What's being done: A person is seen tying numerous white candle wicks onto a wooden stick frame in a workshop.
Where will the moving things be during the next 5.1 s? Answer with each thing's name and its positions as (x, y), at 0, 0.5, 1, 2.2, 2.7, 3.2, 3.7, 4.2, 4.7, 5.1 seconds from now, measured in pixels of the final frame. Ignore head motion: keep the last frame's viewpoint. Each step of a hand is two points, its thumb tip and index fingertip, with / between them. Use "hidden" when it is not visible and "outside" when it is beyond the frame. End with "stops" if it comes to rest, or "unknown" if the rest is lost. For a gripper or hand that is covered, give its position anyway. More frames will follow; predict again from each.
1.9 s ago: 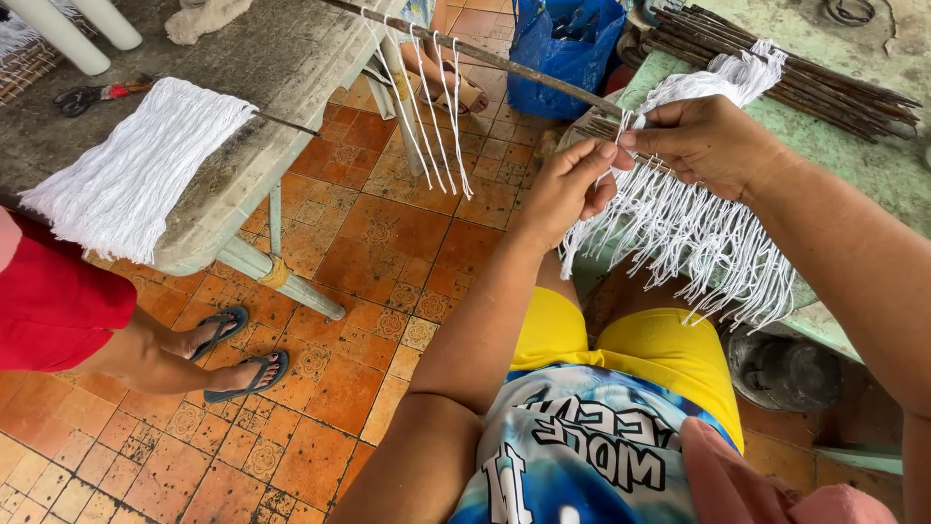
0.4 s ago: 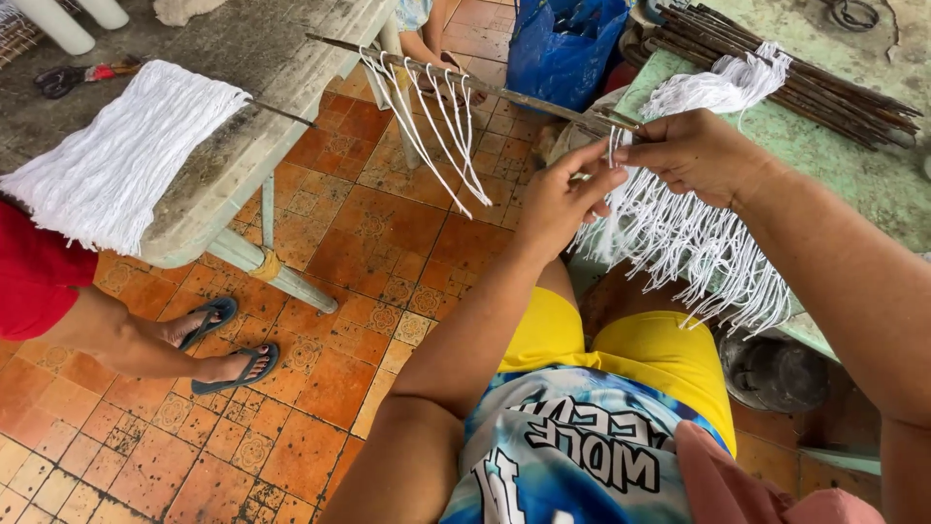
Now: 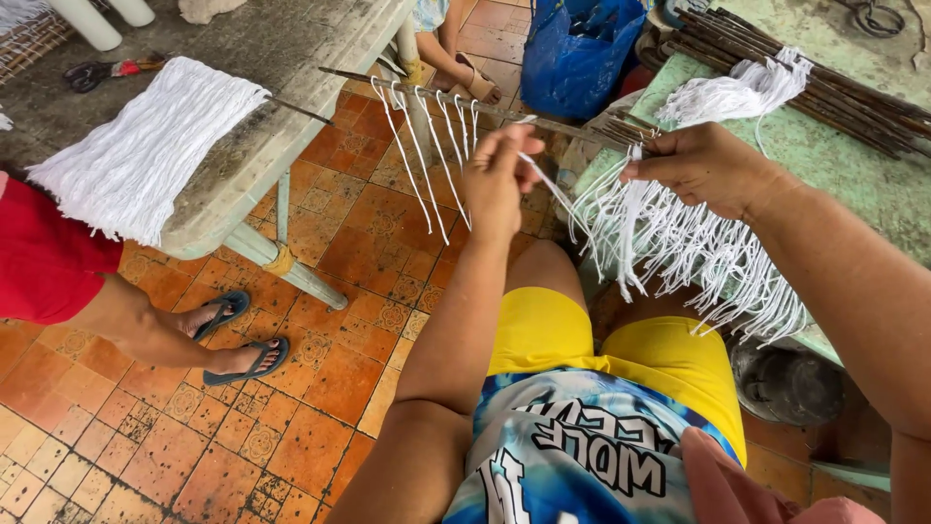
wooden stick with white wicks: (527, 121) (516, 118) (500, 103) (493, 77) (494, 90) (493, 98) (502, 94) (493, 97) (493, 104) (499, 93)
left hand: (517, 134)/(528, 130) (487, 202)/(490, 201) (596, 193)/(578, 166) (507, 280)/(509, 287) (603, 170)/(596, 162) (483, 134)/(493, 139) (532, 306)/(513, 320) (614, 189)/(602, 174) (577, 168)/(585, 167) (603, 187)/(601, 181)
right hand: (627, 175)/(642, 182) (620, 164)/(627, 168) (601, 153)/(617, 153) (614, 140)/(647, 148) (617, 154)/(634, 152) (614, 161)/(627, 160) (629, 145)/(641, 147) (610, 161)/(624, 163) (617, 172)/(627, 170) (615, 172)/(628, 170)

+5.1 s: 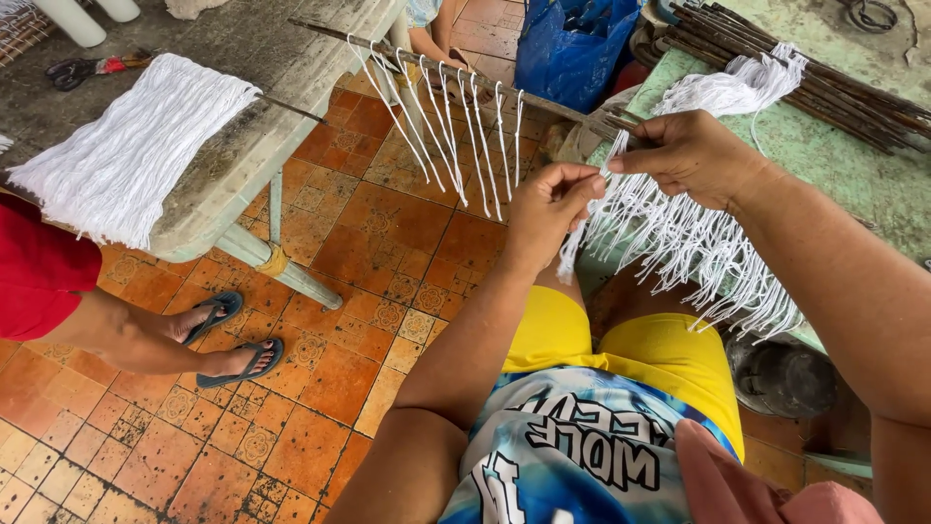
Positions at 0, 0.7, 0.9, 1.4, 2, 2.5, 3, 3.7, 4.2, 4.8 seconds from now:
wooden stick with white wicks: (498, 87) (495, 104) (494, 97) (496, 102) (497, 102) (505, 89) (503, 100) (502, 106) (481, 122) (474, 133)
left hand: (604, 182)/(601, 176) (570, 157)/(577, 156) (585, 168)/(595, 167) (577, 169)/(580, 167) (593, 183)/(598, 183) (584, 177)/(592, 190) (560, 161)/(571, 170) (508, 239)/(512, 238) (559, 205)/(558, 173) (529, 169)/(545, 172)
right hand: (615, 166)/(628, 164) (611, 176)/(625, 176) (613, 171)/(627, 171) (615, 174)/(629, 176) (617, 177)/(635, 179) (616, 175)/(634, 170) (612, 176)/(634, 180) (612, 172)/(631, 174) (601, 174)/(616, 178) (595, 178)/(613, 184)

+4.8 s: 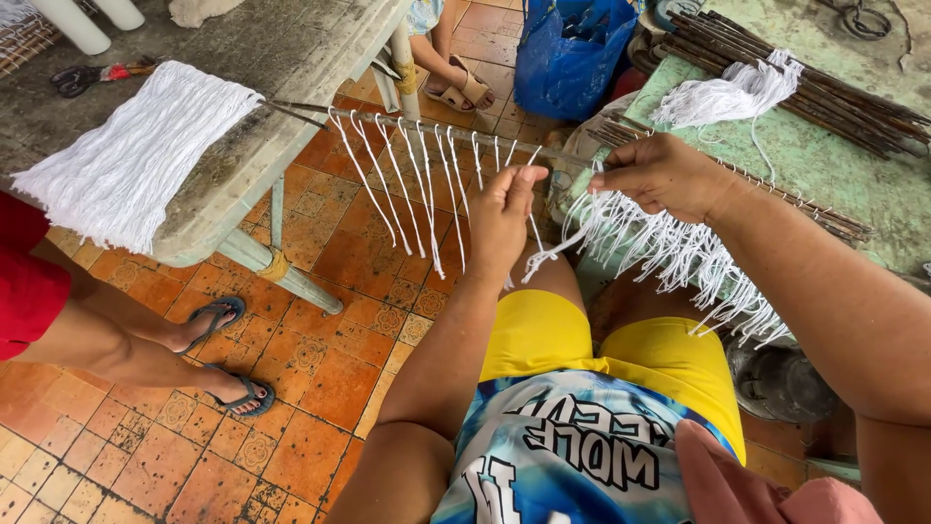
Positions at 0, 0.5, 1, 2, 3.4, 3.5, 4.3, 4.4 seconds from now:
wooden stick with white wicks: (474, 137) (488, 124) (488, 123) (489, 117) (491, 106) (507, 102) (558, 109) (558, 109)
left hand: (528, 172)/(544, 175) (499, 284)/(492, 305) (570, 179)/(571, 177) (546, 212)/(545, 198) (539, 199)/(549, 192) (533, 223)/(542, 218) (612, 132)/(657, 108) (600, 139)/(645, 108)
right hand: (593, 181)/(610, 187) (597, 169)/(604, 170) (589, 172)/(607, 175) (583, 169)/(584, 168) (600, 159)/(610, 167) (618, 144)/(622, 160) (694, 130)/(692, 153) (690, 129)/(691, 156)

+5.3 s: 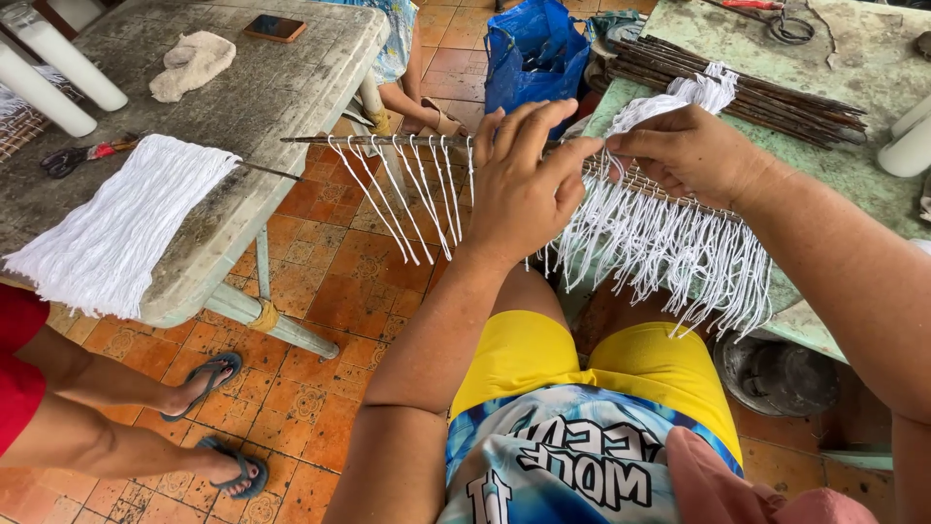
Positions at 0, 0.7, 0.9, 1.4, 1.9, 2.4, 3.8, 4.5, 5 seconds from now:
wooden stick with white wicks: (492, 143) (482, 148) (476, 146) (482, 140) (529, 77) (661, 0) (715, 142) (671, 218) (665, 222)
left hand: (569, 167)/(596, 141) (589, 158)/(589, 151) (585, 156)/(583, 154) (585, 153)/(600, 139) (670, 182)/(645, 149) (641, 294)/(616, 303) (466, 104)/(478, 92) (533, 180)/(543, 177) (538, 185)/(541, 179)
right hand: (612, 144)/(614, 166) (629, 162)/(628, 171) (637, 149)/(605, 132) (623, 149)/(613, 145) (670, 103)/(659, 118) (849, 9)/(835, 45) unknown

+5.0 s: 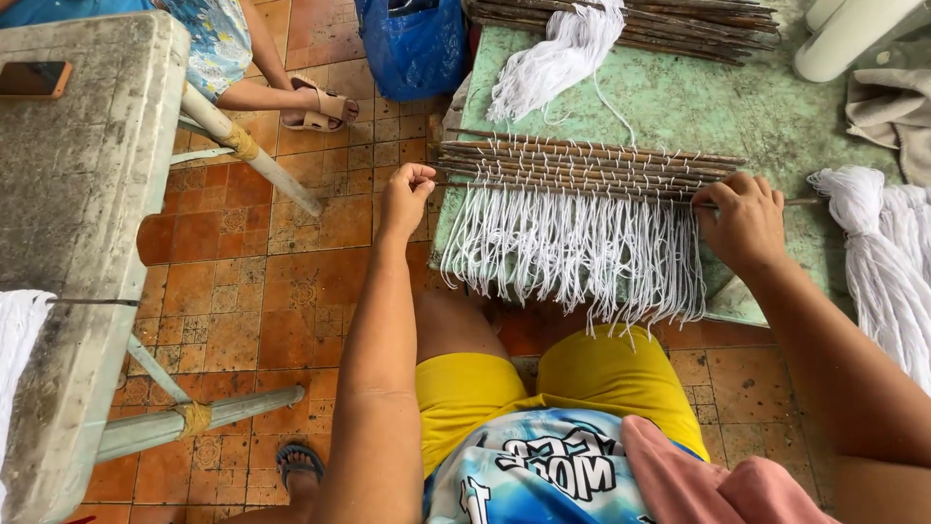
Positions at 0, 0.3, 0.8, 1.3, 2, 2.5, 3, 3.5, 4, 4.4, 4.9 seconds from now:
wooden stick with white wicks: hidden hidden hidden hidden (559, 78) (399, 110) (405, 212) (387, 216) (377, 144) (412, 116) (419, 104)
left hand: (430, 181)/(432, 173) (524, 136)/(516, 115) (584, 159)/(560, 122) (584, 155)/(561, 123) (457, 157)/(464, 148) (384, 212)/(393, 202) (316, 197)/(395, 166) (533, 253)/(557, 261) (544, 244)/(547, 237) (532, 239)/(530, 222) (511, 229)/(518, 228)
right hand: (697, 209)/(698, 192) (596, 185)/(611, 141) (610, 115)/(622, 80) (666, 13)/(673, 3) outside (505, 270)/(496, 241) (584, 233)/(571, 191) (551, 222)/(542, 208) (564, 197)/(553, 206) (557, 205)/(567, 211) (555, 211)/(588, 220)

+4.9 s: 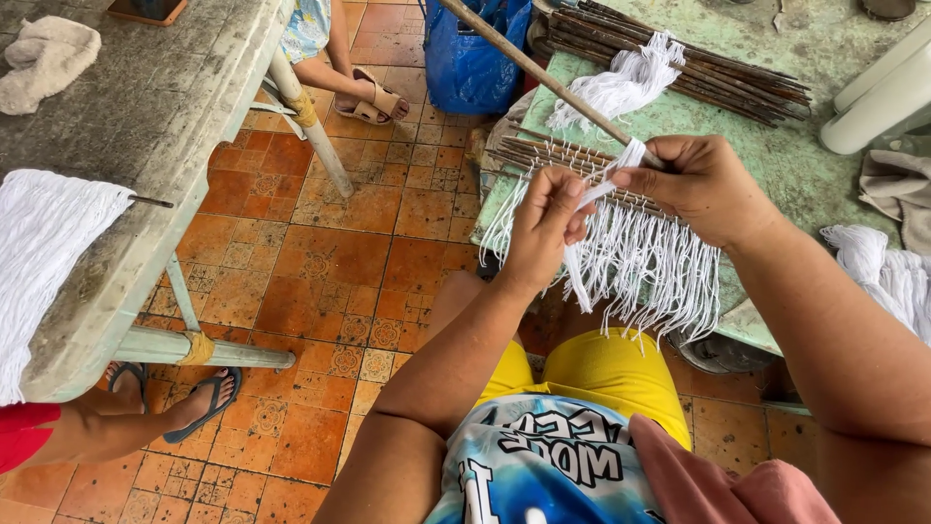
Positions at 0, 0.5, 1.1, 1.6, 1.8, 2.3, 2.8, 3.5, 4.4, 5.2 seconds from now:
wooden stick with white wicks: (527, 65) (529, 64) (514, 81) (494, 120) (496, 132) (498, 149) (497, 164) (471, 118) (485, 142) (470, 133)
left hand: (574, 190)/(579, 192) (576, 186)/(577, 181) (594, 198)/(595, 206) (503, 158)/(506, 160) (484, 161)/(488, 149) (349, 117)/(352, 119) (340, 147)/(344, 132) (569, 230)/(566, 199) (338, 123)/(349, 132) (449, 262)/(455, 260)
right hand: (618, 179)/(645, 190) (624, 184)/(669, 198) (618, 194)/(643, 201) (616, 200)/(658, 209) (623, 205)/(658, 216) (635, 221)/(658, 228) (627, 222)/(653, 234) (599, 205)/(639, 212) (617, 219)/(660, 219) (594, 191)/(620, 206)

